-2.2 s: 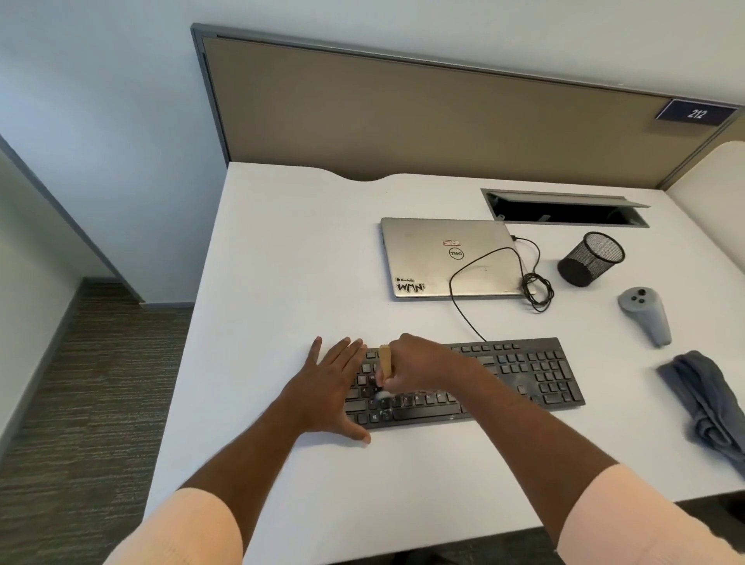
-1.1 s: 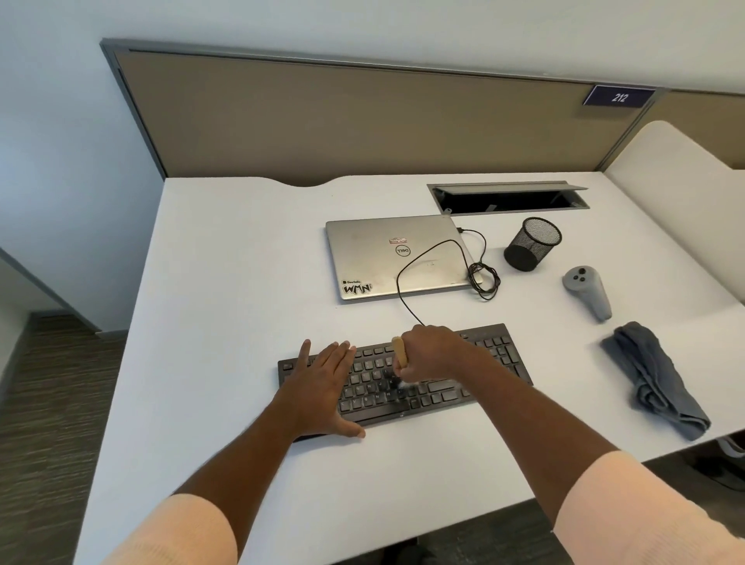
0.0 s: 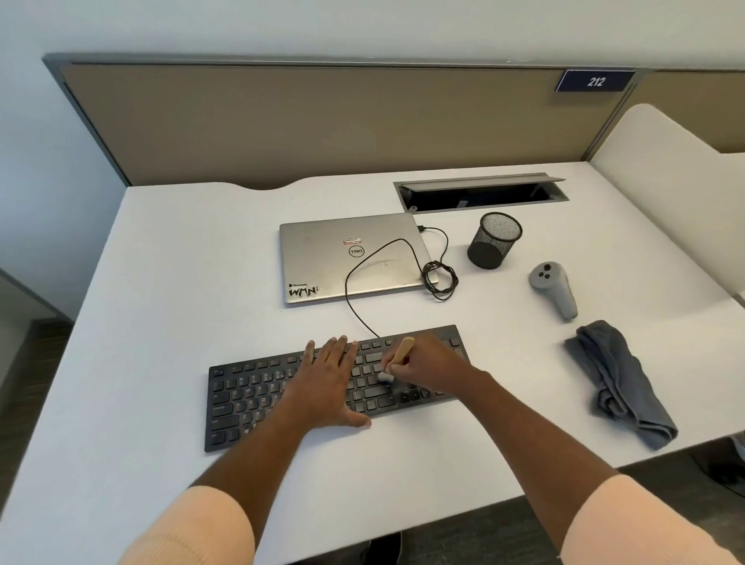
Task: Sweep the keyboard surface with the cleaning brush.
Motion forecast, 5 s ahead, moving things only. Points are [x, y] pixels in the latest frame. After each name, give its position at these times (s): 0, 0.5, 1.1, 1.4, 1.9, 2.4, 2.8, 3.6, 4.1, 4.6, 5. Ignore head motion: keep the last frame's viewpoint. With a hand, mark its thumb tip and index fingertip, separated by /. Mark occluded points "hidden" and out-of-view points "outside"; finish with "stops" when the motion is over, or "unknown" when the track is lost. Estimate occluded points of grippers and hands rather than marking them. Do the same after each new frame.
small wooden-handled cleaning brush: [396, 360] [407, 367] [387, 368] [375, 371] [377, 371] [373, 369] [382, 369] [363, 366] [367, 370] [358, 371] [356, 373]
left hand: [372, 417]/[354, 338] [374, 417]/[354, 336] [373, 416]/[354, 335] [358, 419]/[347, 334] [355, 419]/[339, 336] [355, 419]/[337, 336] [356, 419]/[338, 336] [355, 419]/[337, 337] [343, 424]/[329, 339] [329, 426]/[324, 340] [329, 425]/[320, 340]
right hand: [395, 367]/[387, 375] [406, 381]/[405, 387] [384, 377]/[376, 383] [372, 379]/[363, 383] [380, 381]/[371, 385] [374, 379]/[363, 383] [385, 379]/[374, 384] [363, 375]/[354, 380] [365, 378]/[362, 385] [354, 378]/[355, 383] [351, 380]/[351, 387]

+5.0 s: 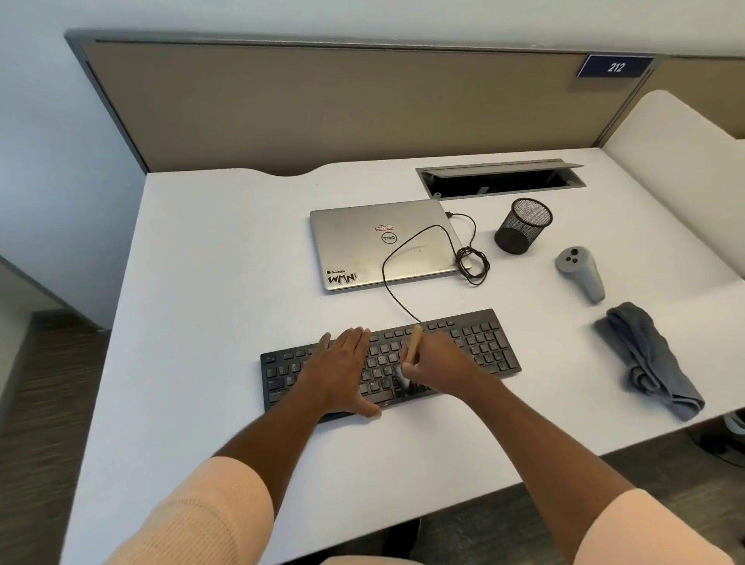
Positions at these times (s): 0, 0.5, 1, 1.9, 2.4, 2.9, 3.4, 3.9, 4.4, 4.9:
small wooden-handled cleaning brush: [410, 356] [401, 363] [401, 359] [398, 353] [381, 356] [380, 367] [377, 365] [367, 357] [365, 367] [358, 376]
left hand: [382, 407]/[367, 325] [382, 408]/[367, 325] [377, 409]/[360, 326] [367, 411]/[349, 329] [361, 412]/[343, 331] [356, 413]/[336, 332] [348, 414]/[332, 332] [343, 418]/[329, 334] stops
right hand: [405, 363]/[406, 370] [394, 373]/[396, 377] [398, 367]/[398, 372] [391, 358]/[391, 365] [375, 364]/[374, 369] [376, 373]/[380, 377] [372, 373]/[374, 379] [362, 364]/[362, 375] [360, 376]/[361, 382] [357, 386]/[360, 389]

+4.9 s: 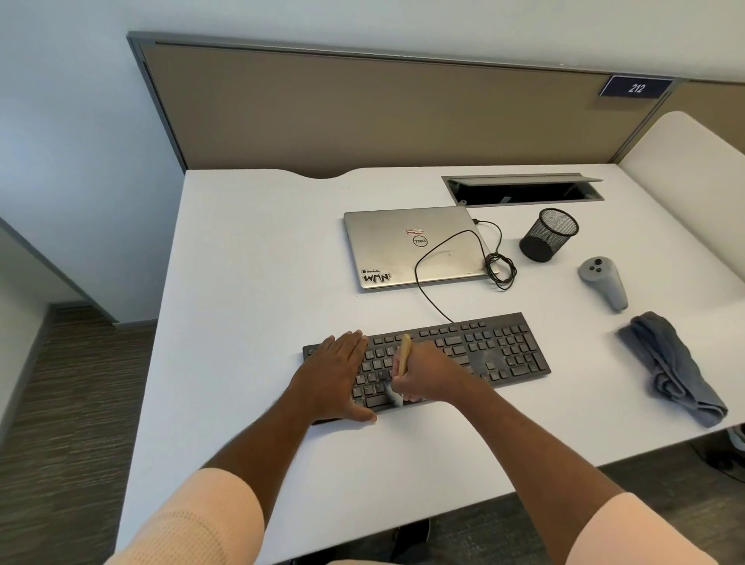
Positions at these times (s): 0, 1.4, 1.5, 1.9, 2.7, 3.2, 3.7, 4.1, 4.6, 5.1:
small wooden-handled cleaning brush: [400, 369] [426, 345] [422, 352] [415, 364] [398, 361] [390, 356] [384, 369] [395, 359] [386, 360] [383, 371]
left hand: [379, 410]/[365, 330] [379, 410]/[365, 329] [380, 410]/[366, 329] [379, 410]/[365, 329] [374, 412]/[357, 331] [374, 411]/[356, 332] [373, 411]/[356, 331] [373, 411]/[355, 332] [366, 413]/[351, 332] [359, 416]/[340, 333]
right hand: [400, 379]/[401, 382] [418, 352]/[416, 358] [417, 360]/[415, 366] [414, 372]/[415, 378] [398, 371]/[395, 373] [386, 365]/[383, 370] [385, 381]/[388, 385] [394, 369]/[390, 375] [383, 368]/[379, 372] [383, 380]/[382, 384]

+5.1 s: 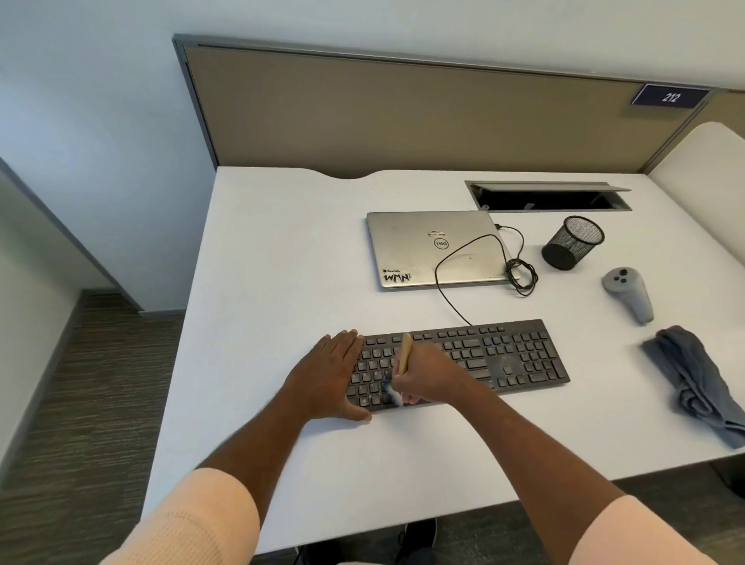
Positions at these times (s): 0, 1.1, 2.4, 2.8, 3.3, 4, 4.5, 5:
small wooden-handled cleaning brush: [400, 368] [380, 362] [387, 364] [385, 361] [380, 360] [384, 358] [393, 356] [391, 360]
right hand: [400, 377]/[399, 381] [377, 371]/[378, 379] [383, 374]/[383, 377] [383, 370]/[381, 375] [379, 368]/[377, 374] [382, 367]/[380, 373] [389, 364]/[389, 370] [390, 368]/[389, 375]

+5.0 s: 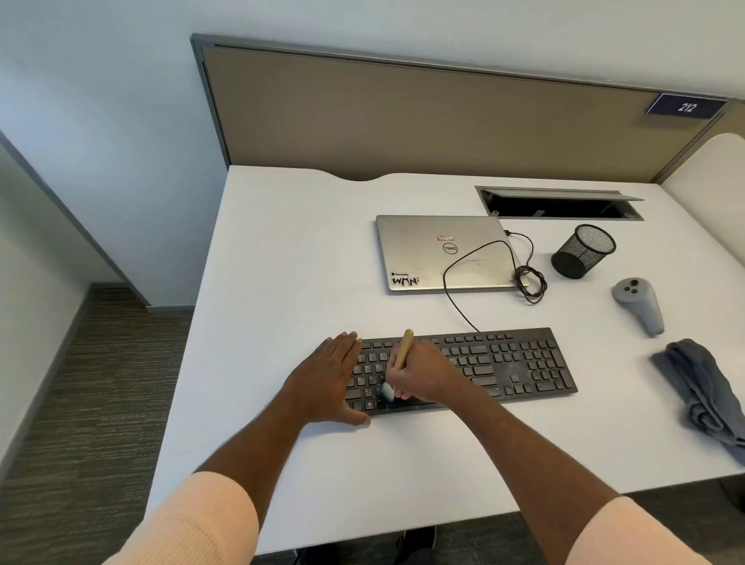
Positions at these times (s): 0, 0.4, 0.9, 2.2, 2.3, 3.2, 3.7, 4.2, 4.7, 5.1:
small wooden-handled cleaning brush: [398, 363] [391, 360] [376, 368] [362, 373] [371, 369] [407, 369] [420, 366] [454, 365] [491, 364] [511, 365]
left hand: [374, 413]/[359, 332] [372, 413]/[357, 332] [364, 415]/[347, 335] [354, 419]/[337, 335] [354, 419]/[338, 336] [377, 417]/[364, 333] [388, 415]/[377, 332] [413, 414]/[404, 333] [442, 411]/[433, 332] [459, 409]/[451, 331]
right hand: [396, 372]/[395, 379] [390, 366]/[383, 372] [376, 374]/[364, 380] [362, 382]/[358, 387] [369, 376]/[367, 380] [408, 379]/[404, 379] [419, 377]/[412, 383] [452, 371]/[443, 376] [491, 372]/[481, 374] [512, 373]/[501, 377]

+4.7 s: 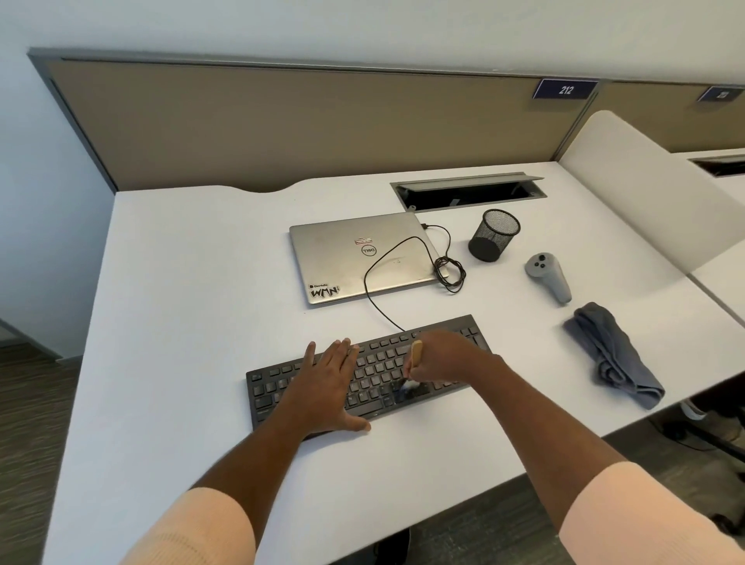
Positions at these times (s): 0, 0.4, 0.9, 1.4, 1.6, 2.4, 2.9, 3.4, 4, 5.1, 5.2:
small wooden-handled cleaning brush: [413, 365] [433, 361] [449, 359] [455, 372] [451, 367] [441, 368] [428, 377] [420, 381] [413, 390] [401, 388] [400, 388]
left hand: [373, 421]/[355, 341] [391, 415]/[374, 337] [409, 409]/[389, 335] [407, 411]/[387, 335] [398, 411]/[379, 333] [393, 414]/[375, 334] [387, 416]/[373, 336] [377, 418]/[361, 338] [374, 419]/[357, 340] stops
right hand: [414, 373]/[405, 377] [435, 369]/[425, 375] [448, 369]/[445, 376] [450, 384]/[451, 386] [445, 377]/[444, 381] [434, 377]/[436, 381] [416, 384]/[421, 390] [413, 390]/[414, 394] [404, 398]/[408, 403] [394, 399]/[394, 403] [394, 395]/[394, 400]

